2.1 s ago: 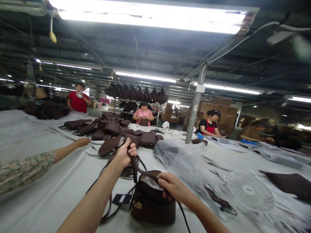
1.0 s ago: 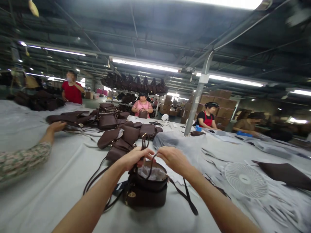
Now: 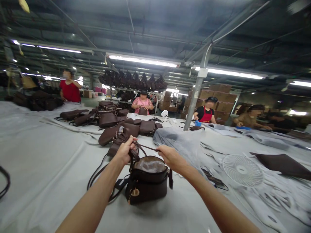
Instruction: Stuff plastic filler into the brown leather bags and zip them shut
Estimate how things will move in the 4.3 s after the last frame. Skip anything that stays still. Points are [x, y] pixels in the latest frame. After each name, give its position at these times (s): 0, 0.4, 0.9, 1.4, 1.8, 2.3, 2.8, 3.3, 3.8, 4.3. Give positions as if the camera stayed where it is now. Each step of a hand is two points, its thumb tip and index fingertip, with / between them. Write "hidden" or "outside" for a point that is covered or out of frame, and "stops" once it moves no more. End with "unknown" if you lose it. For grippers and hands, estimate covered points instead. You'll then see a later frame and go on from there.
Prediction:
brown leather bag with strap and gold charm: [148, 181] [149, 180] [151, 179] [155, 177] [154, 176] [155, 178] [150, 181] [144, 183] stops
white paper wrapping strip: hidden hidden hidden hidden hidden hidden [197, 211] [151, 155] [151, 167] [149, 162]
left hand: [135, 135]/[136, 140] [154, 145]/[154, 150] [144, 146]/[137, 149] [144, 148]/[137, 154] [144, 147]/[139, 151] [147, 148]/[141, 152] [150, 148]/[141, 154] [148, 151]/[142, 151] [150, 160]/[148, 137] [149, 149]/[150, 148]
right hand: [158, 154]/[155, 155] [154, 147]/[158, 149] [188, 157]/[186, 160] [177, 170]/[174, 171] [195, 206]/[195, 212] [189, 192]/[190, 191] [180, 191]/[174, 191] [153, 153]/[155, 155] [146, 152]/[146, 148] [150, 145]/[150, 147]

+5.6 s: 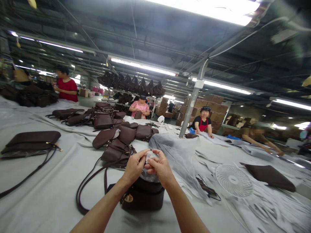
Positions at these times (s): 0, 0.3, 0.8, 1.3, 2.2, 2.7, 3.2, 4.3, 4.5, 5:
brown leather bag with strap and gold charm: [143, 192] [143, 191] [145, 191] [145, 192] [147, 191] [148, 188] [147, 189] [148, 186] [150, 186] [151, 186]
white paper wrapping strip: [150, 159] [150, 159] [151, 158] [150, 159] [153, 158] [151, 157] [150, 172] hidden hidden hidden
left hand: [146, 156]/[151, 151] [147, 157]/[151, 154] [147, 158]/[146, 163] [147, 158]/[147, 162] [152, 169]/[150, 172] [155, 191]/[153, 185] [149, 187]/[153, 185] [147, 187]/[147, 192] [146, 186]/[145, 189] [150, 185]/[145, 184]
right hand: [147, 158]/[152, 153] [148, 157]/[152, 154] [153, 154]/[152, 154] [154, 147]/[153, 149] [152, 163]/[155, 162] [152, 168]/[150, 155] [153, 174]/[145, 174] [153, 187]/[148, 189] [155, 183]/[152, 188] [170, 184]/[166, 175]

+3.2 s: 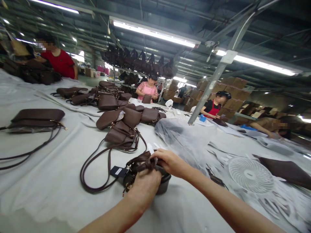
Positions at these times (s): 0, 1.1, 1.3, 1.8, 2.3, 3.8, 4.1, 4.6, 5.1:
brown leather bag with strap and gold charm: [151, 177] [152, 173] [153, 173] [155, 174] [156, 176] [152, 179] [149, 178] [153, 185] [175, 197]
left hand: [152, 175]/[157, 172] [150, 174]/[150, 179] [149, 173]/[149, 176] [154, 174]/[149, 172] [153, 150]/[152, 152] [161, 177]/[163, 179] [159, 178]/[162, 180] [156, 165]/[153, 171] [169, 170]/[165, 173]
right hand: [159, 163]/[150, 162] [156, 174]/[151, 176] [160, 171]/[156, 174] [177, 175]/[173, 164] [164, 150]/[159, 146] [164, 179]/[166, 184] [157, 191]/[167, 170] [155, 176]/[159, 173] [181, 191]/[182, 192]

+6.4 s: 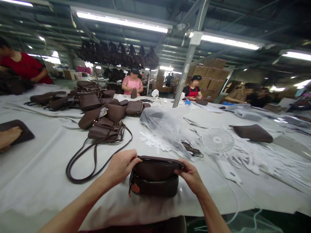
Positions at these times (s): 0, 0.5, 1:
brown leather bag with strap and gold charm: [155, 177] [146, 179] [141, 183]
left hand: [139, 159]/[134, 165] [133, 170]/[137, 157] [139, 180]/[144, 168]
right hand: [175, 171]/[174, 168] [154, 163]/[149, 158] [155, 159]/[148, 156]

